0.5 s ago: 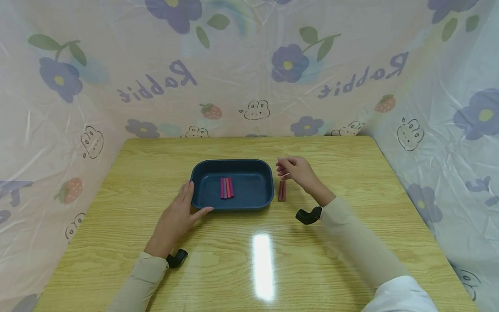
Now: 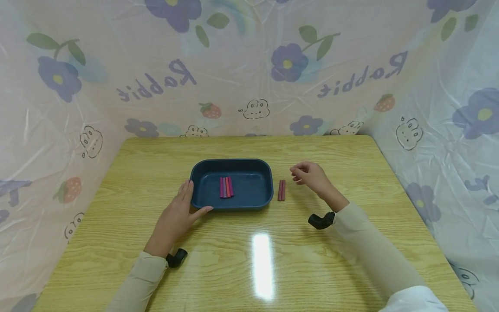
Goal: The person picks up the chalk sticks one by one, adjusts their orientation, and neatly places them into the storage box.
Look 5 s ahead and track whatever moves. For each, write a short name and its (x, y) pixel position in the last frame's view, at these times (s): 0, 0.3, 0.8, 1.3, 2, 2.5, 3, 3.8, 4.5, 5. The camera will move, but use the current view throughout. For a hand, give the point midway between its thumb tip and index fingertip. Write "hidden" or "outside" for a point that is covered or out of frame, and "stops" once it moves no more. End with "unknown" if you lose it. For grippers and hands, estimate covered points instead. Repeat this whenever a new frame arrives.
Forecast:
dark pink chalk stick: (284, 191) (284, 191) (284, 191) (284, 191) (284, 190) (284, 190) (283, 190) (286, 187) (290, 175) (283, 170)
right hand: (294, 170) (295, 179) (291, 189) (289, 190) (289, 190) (287, 192) (287, 189) (288, 185) (290, 171) (282, 166)

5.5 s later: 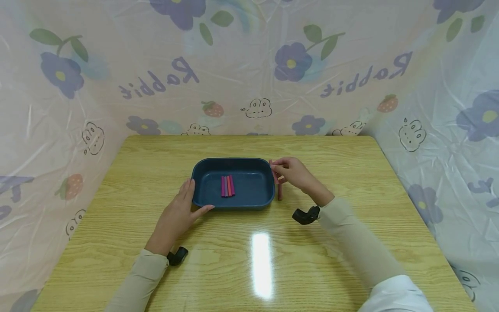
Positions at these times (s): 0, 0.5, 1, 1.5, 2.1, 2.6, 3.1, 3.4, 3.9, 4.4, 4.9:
dark pink chalk stick: (274, 172) (260, 174) (250, 177) (243, 179) (238, 182) stops
right hand: (273, 167) (259, 170) (248, 173) (241, 175) (237, 178) (237, 181) (236, 181) (236, 181) stops

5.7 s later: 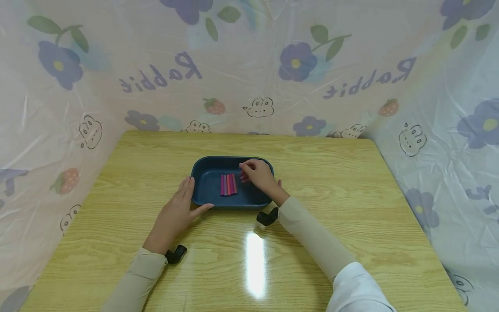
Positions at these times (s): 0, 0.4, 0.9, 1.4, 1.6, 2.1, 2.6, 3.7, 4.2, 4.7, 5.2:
reddish-brown chalk stick: (280, 186) (280, 186) (280, 186) (280, 186) (280, 186) (280, 186) (279, 190) (280, 190) (283, 185) (288, 175) (283, 173)
right hand: (242, 166) (266, 161) (289, 169) (293, 180) (291, 185) (286, 189) (283, 191) (284, 190) (285, 184) (289, 172) (284, 170)

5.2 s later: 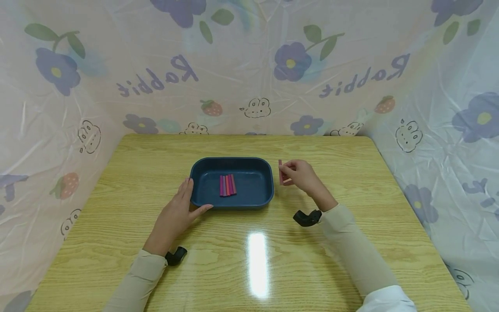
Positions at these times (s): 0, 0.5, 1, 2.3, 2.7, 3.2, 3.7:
reddish-brown chalk stick: (281, 172) (267, 174) (253, 176) (238, 181) stops
right hand: (282, 169) (267, 171) (253, 174) (238, 182) stops

